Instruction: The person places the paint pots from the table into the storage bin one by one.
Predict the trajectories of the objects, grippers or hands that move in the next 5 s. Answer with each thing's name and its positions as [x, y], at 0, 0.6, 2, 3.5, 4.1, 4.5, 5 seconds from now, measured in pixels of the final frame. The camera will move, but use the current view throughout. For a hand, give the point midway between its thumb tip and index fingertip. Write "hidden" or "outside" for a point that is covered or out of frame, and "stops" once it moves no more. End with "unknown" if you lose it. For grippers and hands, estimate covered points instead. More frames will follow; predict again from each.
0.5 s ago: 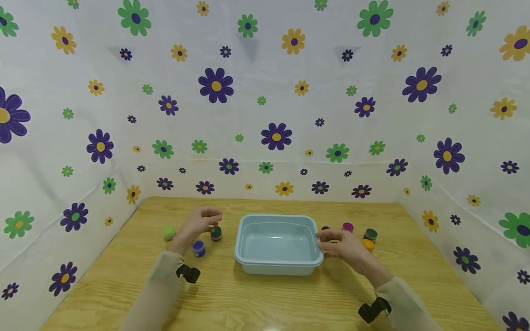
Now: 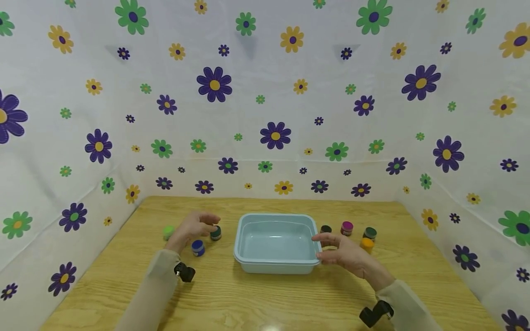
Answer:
teal paint pot: [215, 234] [215, 232] [228, 216] [266, 219] [283, 233] [286, 234] [292, 240]
left hand: [221, 222] [222, 228] [234, 213] [271, 216] [288, 230] [290, 232] [297, 238]

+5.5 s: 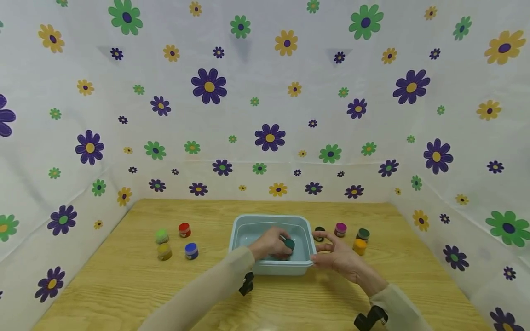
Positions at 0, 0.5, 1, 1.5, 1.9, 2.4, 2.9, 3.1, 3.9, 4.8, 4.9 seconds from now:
left hand: [292, 245] [292, 241] [294, 237] [294, 235] [291, 230] [279, 224] [259, 219] [248, 220] [213, 236] [197, 247] [196, 247]

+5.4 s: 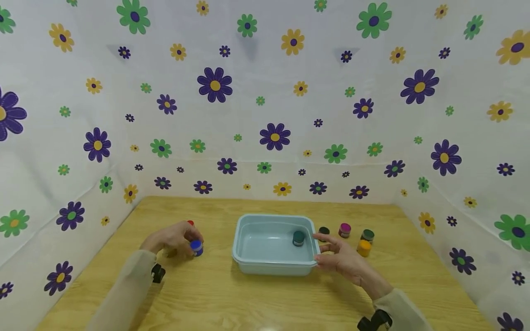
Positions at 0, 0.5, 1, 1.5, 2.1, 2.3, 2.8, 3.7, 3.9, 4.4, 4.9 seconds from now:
blue paint pot: [196, 247] [206, 234] [215, 221] [226, 217] [245, 218] [251, 219] [267, 227] [288, 242] [292, 242] [295, 245] [297, 250]
left hand: [202, 245] [211, 233] [221, 218] [233, 214] [251, 214] [257, 215] [274, 226] [291, 240] [295, 240] [298, 243] [299, 247]

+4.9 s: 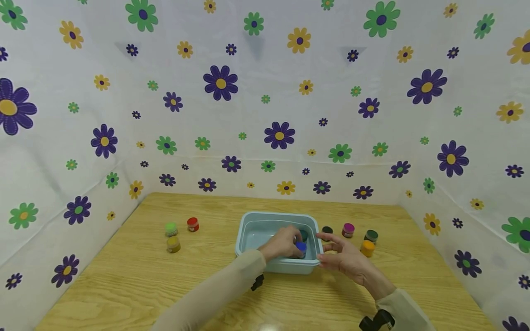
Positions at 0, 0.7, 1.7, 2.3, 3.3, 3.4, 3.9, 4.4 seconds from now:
left hand: [303, 246] [303, 243] [295, 233] [279, 222] [222, 212] [217, 214] [194, 224] [183, 236]

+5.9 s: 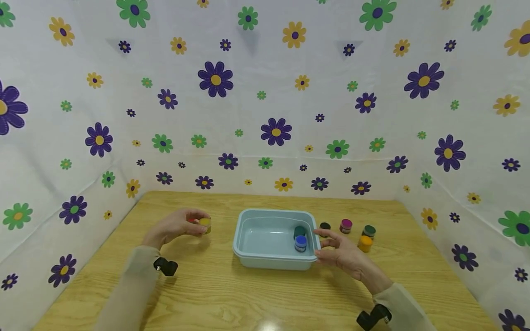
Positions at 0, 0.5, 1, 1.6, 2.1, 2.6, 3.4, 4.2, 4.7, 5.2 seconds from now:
mustard yellow paint pot: [205, 225] [222, 218] [239, 212] [261, 213] [270, 218] [277, 223] [285, 230] stops
left hand: [211, 222] [227, 215] [241, 205] [265, 210] [275, 215] [282, 220] [288, 229] [288, 232] [288, 230] [285, 229]

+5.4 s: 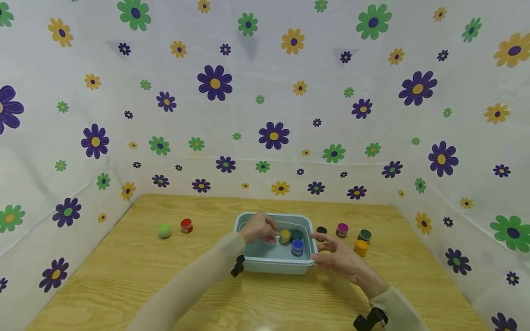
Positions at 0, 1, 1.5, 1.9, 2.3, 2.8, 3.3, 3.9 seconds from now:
left hand: [279, 231] [266, 218] [245, 215] [230, 213] [213, 210] [200, 210] [197, 214] [197, 222]

